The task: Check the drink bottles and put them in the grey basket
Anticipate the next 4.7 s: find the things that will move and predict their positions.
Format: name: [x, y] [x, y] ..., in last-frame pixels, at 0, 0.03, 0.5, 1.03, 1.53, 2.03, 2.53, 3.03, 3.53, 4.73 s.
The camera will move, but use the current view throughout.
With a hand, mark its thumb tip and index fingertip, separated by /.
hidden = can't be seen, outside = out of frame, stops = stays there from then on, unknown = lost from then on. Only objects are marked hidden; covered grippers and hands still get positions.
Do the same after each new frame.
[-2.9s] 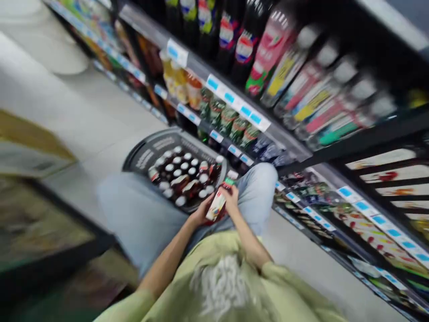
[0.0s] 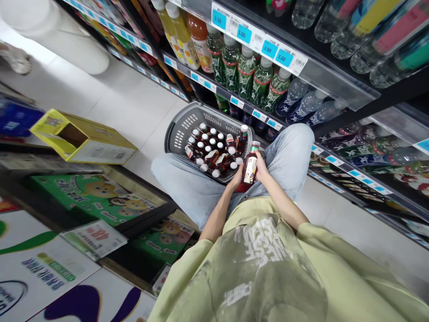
right hand: [254, 146]/[251, 156] [254, 146]/[251, 156] [253, 146]/[251, 156] [248, 154]/[253, 154] [250, 149]/[249, 154] unknown

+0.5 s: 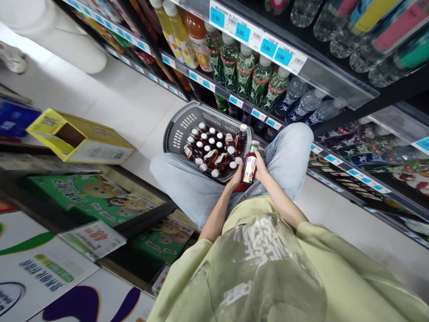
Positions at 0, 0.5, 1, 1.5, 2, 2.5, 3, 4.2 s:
right hand: [252, 145]/[250, 155] [247, 153]/[252, 154] [249, 149]/[248, 154] unknown

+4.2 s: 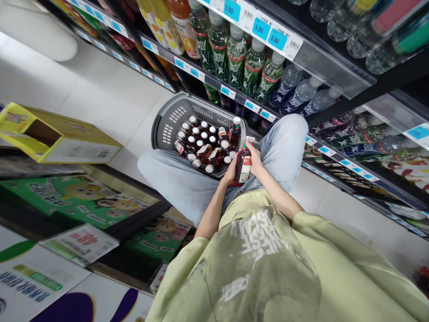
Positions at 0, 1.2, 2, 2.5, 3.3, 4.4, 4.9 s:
dark red tea bottle with white cap: [244, 164] [244, 164] [244, 164] [244, 164] [238, 168] [189, 154] [210, 155]
right hand: [244, 139]/[243, 148] [241, 149]/[243, 151] [242, 150]/[244, 152] [242, 150]/[243, 152] [229, 156]/[232, 155] [229, 182]/[228, 175] [229, 179]/[229, 173]

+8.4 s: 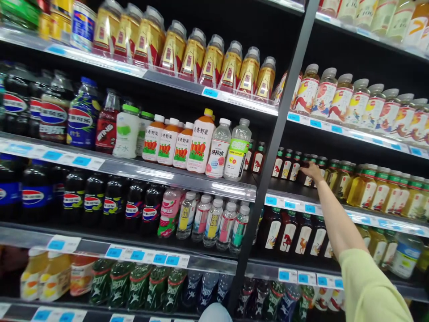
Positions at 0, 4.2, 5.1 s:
dark red tea bottle with white cap: [305, 172] hidden outside

